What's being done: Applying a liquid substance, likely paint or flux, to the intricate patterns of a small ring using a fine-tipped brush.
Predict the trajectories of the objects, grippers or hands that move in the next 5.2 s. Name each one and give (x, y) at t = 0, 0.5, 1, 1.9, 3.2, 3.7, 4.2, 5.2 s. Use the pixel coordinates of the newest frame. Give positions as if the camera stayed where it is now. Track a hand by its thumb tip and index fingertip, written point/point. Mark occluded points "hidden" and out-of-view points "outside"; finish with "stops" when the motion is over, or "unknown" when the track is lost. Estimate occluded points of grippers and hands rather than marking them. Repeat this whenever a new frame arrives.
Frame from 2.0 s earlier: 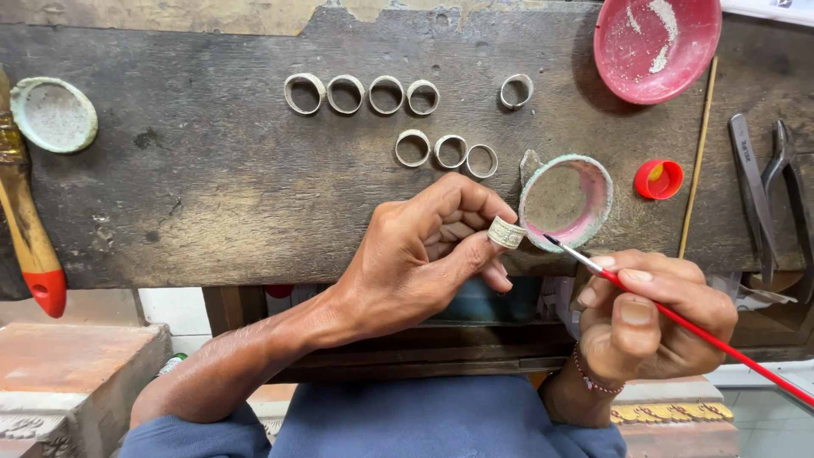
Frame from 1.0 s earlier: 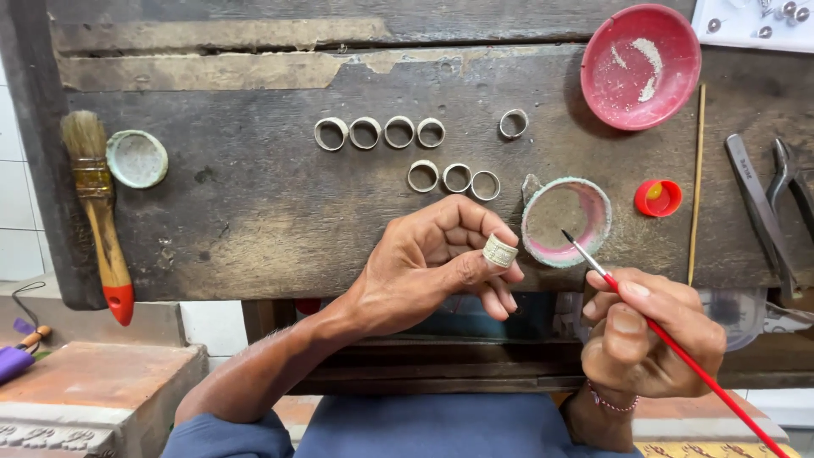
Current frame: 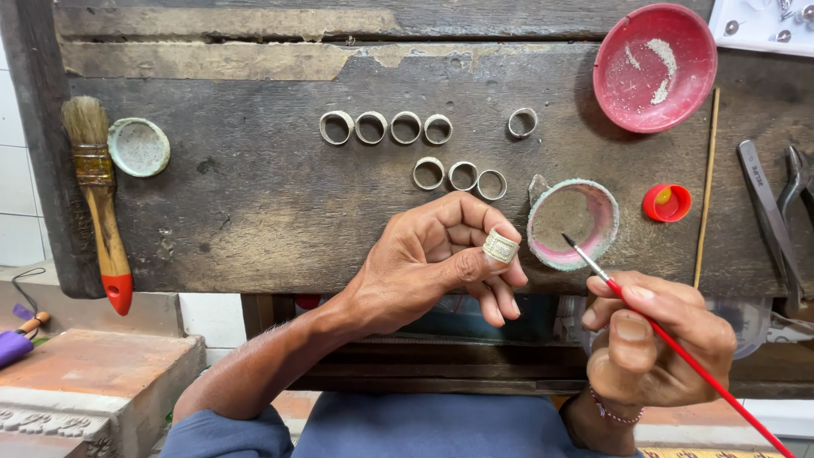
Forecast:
fine-tipped red brush: (678, 347) (682, 346) (689, 307) (666, 295) (676, 338) (675, 339) (674, 337) (667, 350)
right hand: (627, 306)/(632, 292) (623, 305)/(624, 290) (640, 278)/(639, 268) (615, 260)/(615, 252) (626, 308)/(631, 299) (625, 306)/(626, 298) (625, 306)/(625, 295) (622, 320)/(627, 313)

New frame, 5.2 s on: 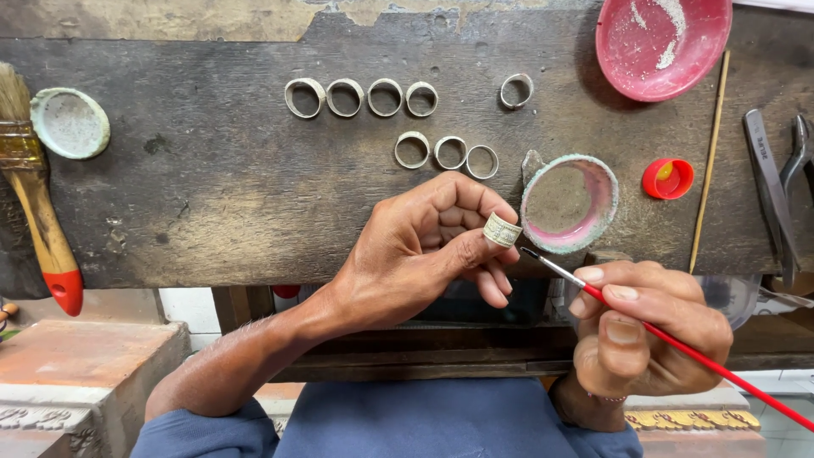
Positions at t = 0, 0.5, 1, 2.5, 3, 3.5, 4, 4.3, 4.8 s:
fine-tipped red brush: (670, 340) (667, 339) (665, 340) (660, 344) (662, 343) (666, 343) (659, 333) stops
right hand: (623, 308)/(628, 300) (614, 306)/(618, 299) (614, 306)/(616, 298) (608, 310)/(615, 301) (614, 314)/(622, 307) (632, 316)/(638, 313) (641, 314)/(655, 310) (635, 309)/(648, 303) (629, 307)/(644, 299)

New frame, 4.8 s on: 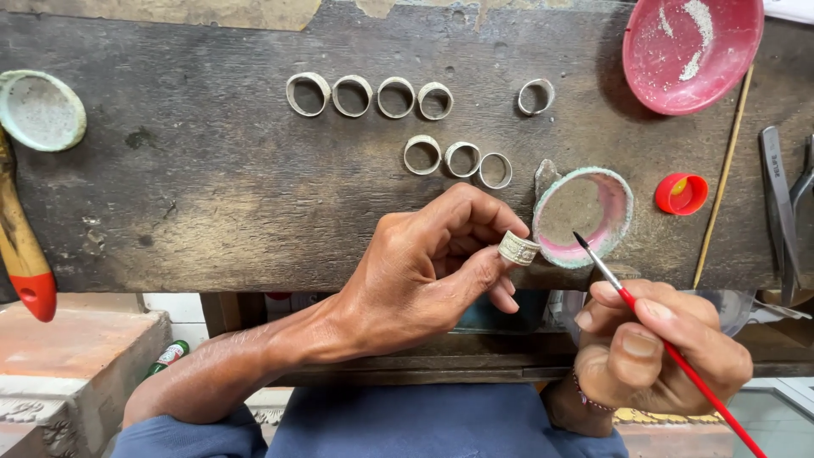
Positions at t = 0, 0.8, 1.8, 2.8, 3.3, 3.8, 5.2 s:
fine-tipped red brush: (674, 352) (677, 356) (692, 304) (683, 302) (679, 301) (688, 344) (672, 352)
right hand: (647, 328)/(662, 320) (643, 322)/(662, 308) (660, 280)/(660, 271) (643, 269)/(642, 262) (637, 263)/(634, 260) (665, 318)/(660, 310) (625, 319)/(630, 311)

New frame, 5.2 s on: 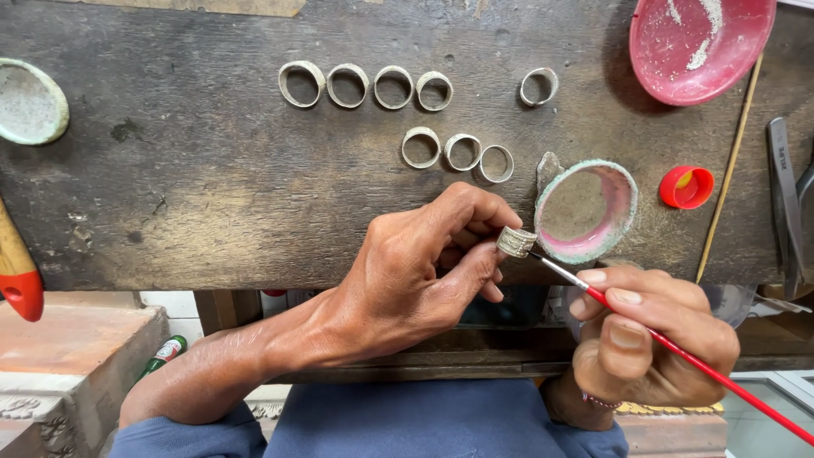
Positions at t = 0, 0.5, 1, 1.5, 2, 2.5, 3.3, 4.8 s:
fine-tipped red brush: (675, 349) (676, 347) (677, 350) (694, 306) (684, 307) (682, 352) (678, 349) (684, 313)
right hand: (628, 315)/(632, 306) (637, 313)/(640, 307) (635, 318)/(639, 308) (666, 278)/(664, 265) (630, 264)/(629, 255) (641, 317)/(644, 309) (632, 310)/(637, 307) (633, 270)/(636, 260)

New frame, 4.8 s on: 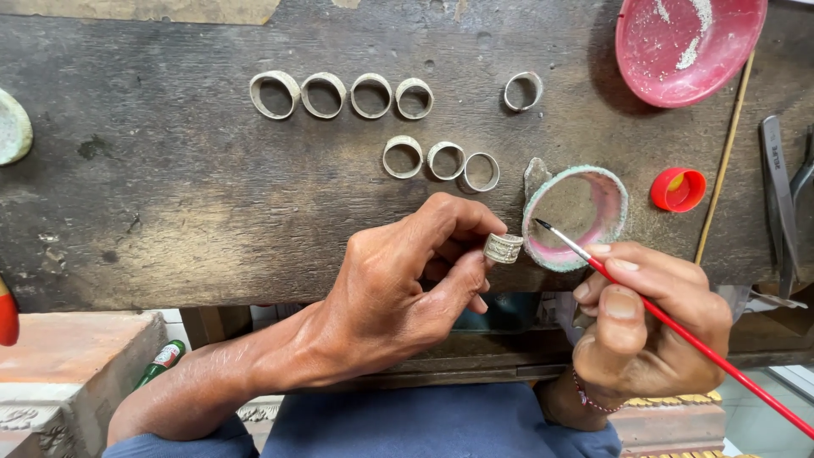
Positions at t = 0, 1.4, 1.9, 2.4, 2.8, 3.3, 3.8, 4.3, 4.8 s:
fine-tipped red brush: (675, 326) (671, 325) (661, 371) (658, 372) (657, 372) (661, 367) (661, 361) (684, 327) (679, 322)
right hand: (622, 281)/(626, 271) (628, 289)/(632, 279) (625, 334)/(631, 328) (615, 327)/(620, 324) (616, 324)/(620, 324) (624, 324)/(625, 322) (621, 319)/(628, 319) (643, 293)/(646, 283) (636, 279)/(639, 270)

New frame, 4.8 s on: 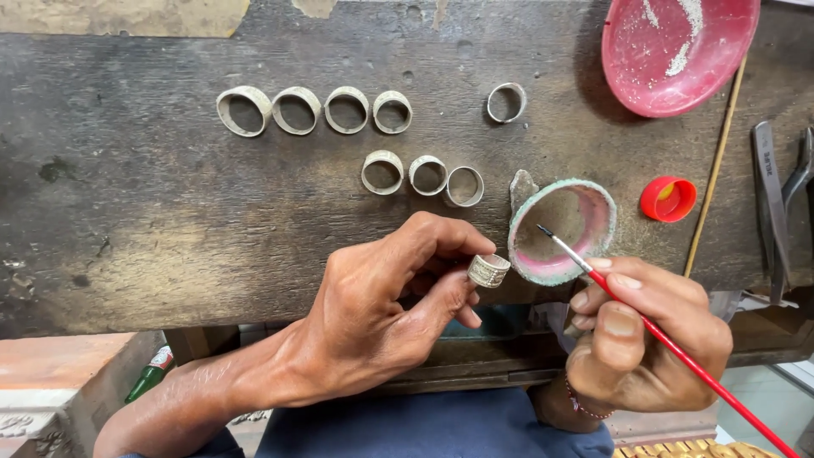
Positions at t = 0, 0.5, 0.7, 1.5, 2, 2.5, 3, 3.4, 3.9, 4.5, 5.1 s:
fine-tipped red brush: (668, 343) (656, 343) (655, 340) (655, 339) (656, 340) (667, 367) (658, 392) (653, 398) (651, 391) (652, 394) (669, 349)
left hand: (468, 270)/(487, 254) (462, 270)/(482, 253) (465, 272)/(482, 254) (462, 270)/(479, 257) (463, 272)/(480, 256) (459, 272)/(477, 261) (458, 276)/(475, 267) (461, 278)/(473, 271) (457, 275)/(473, 264) (459, 278)/(476, 263) (474, 291)/(481, 278)
right hand: (624, 298)/(628, 287) (612, 291)/(612, 284) (610, 291)/(612, 283) (603, 287)/(608, 280) (603, 287)/(605, 277) (632, 337)/(642, 324) (616, 352)/(622, 342) (599, 356)/(608, 340) (599, 351)/(606, 333) (600, 351)/(610, 340) (616, 310)/(624, 295)

